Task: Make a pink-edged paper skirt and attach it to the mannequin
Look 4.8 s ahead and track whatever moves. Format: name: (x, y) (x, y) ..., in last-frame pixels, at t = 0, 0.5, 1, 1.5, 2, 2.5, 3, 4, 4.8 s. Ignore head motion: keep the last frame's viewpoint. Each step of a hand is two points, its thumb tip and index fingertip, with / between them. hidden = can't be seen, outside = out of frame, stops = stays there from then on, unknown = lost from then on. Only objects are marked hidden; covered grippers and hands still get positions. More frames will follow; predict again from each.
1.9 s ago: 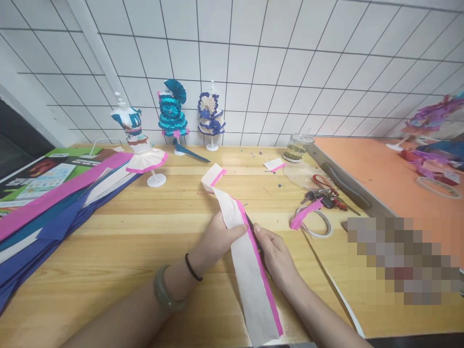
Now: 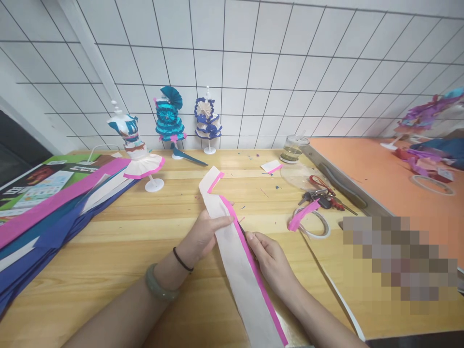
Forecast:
white paper strip with pink edge: (233, 248) (235, 249) (240, 254) (240, 254) (240, 253) (237, 253) (240, 253) (236, 254) (240, 256)
left hand: (238, 217)/(234, 204) (242, 221)/(239, 208) (247, 228)/(244, 214) (247, 227)/(245, 214) (247, 228)/(244, 216) (243, 223)/(241, 212) (246, 226)/(243, 216) (242, 220)/(241, 214) (246, 226)/(243, 216)

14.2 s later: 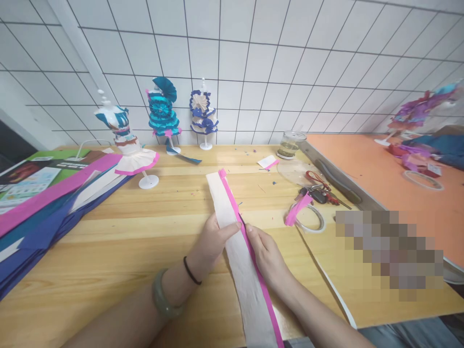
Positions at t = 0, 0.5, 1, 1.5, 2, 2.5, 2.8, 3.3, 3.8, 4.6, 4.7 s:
white paper strip with pink edge: (239, 255) (235, 254) (239, 255) (240, 255) (236, 255) (239, 257) (240, 259) (240, 258) (238, 258) (242, 265) (241, 265)
left hand: (244, 224)/(240, 215) (237, 216)/(235, 207) (243, 222)/(241, 212) (244, 223)/(241, 214) (240, 216)/(238, 212) (241, 218)/(238, 210) (243, 222)/(240, 212) (244, 223)/(240, 214) (237, 213)/(235, 207) (242, 222)/(240, 215) (242, 222)/(241, 214)

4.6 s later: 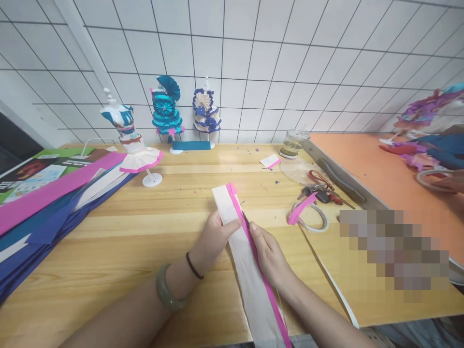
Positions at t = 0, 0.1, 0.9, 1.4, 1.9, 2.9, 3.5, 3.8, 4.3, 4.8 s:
white paper strip with pink edge: (245, 263) (245, 263) (244, 264) (242, 265) (246, 268) (244, 270) (249, 273) (249, 273) (247, 273) (246, 271)
left hand: (245, 221)/(243, 213) (246, 220)/(244, 213) (243, 218)/(243, 211) (239, 215)/(237, 203) (244, 221)/(242, 210) (238, 214)/(236, 211) (242, 219)/(240, 212) (242, 219)/(240, 213) (240, 217)/(240, 212) (238, 213)/(232, 201)

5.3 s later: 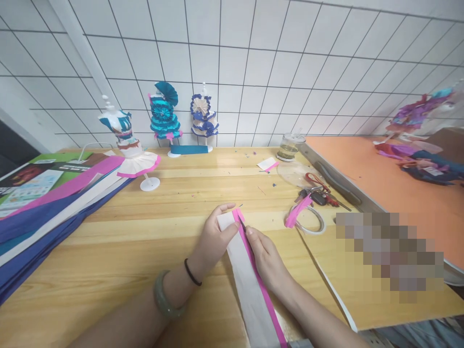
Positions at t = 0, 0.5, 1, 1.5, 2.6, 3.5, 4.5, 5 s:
white paper strip with pink edge: (247, 277) (247, 279) (247, 280) (247, 280) (248, 283) (248, 283) (239, 270) (236, 268)
small black scissors: (244, 225) (243, 225) (244, 227) (244, 225) (243, 226) (245, 226) (252, 190) hidden
left hand: (242, 223)/(235, 207) (242, 223)/(236, 207) (241, 224)/(235, 208) (242, 224)/(236, 208) (239, 221)/(235, 204) (240, 221)/(234, 204) (220, 204)/(214, 193) (221, 204)/(218, 190)
right hand: (246, 228)/(244, 244) (247, 228)/(241, 242) (247, 228)/(243, 243) (247, 227)/(244, 244) (247, 228)/(243, 246) (249, 226)/(246, 244) (256, 190)/(256, 191) (225, 207)/(234, 211)

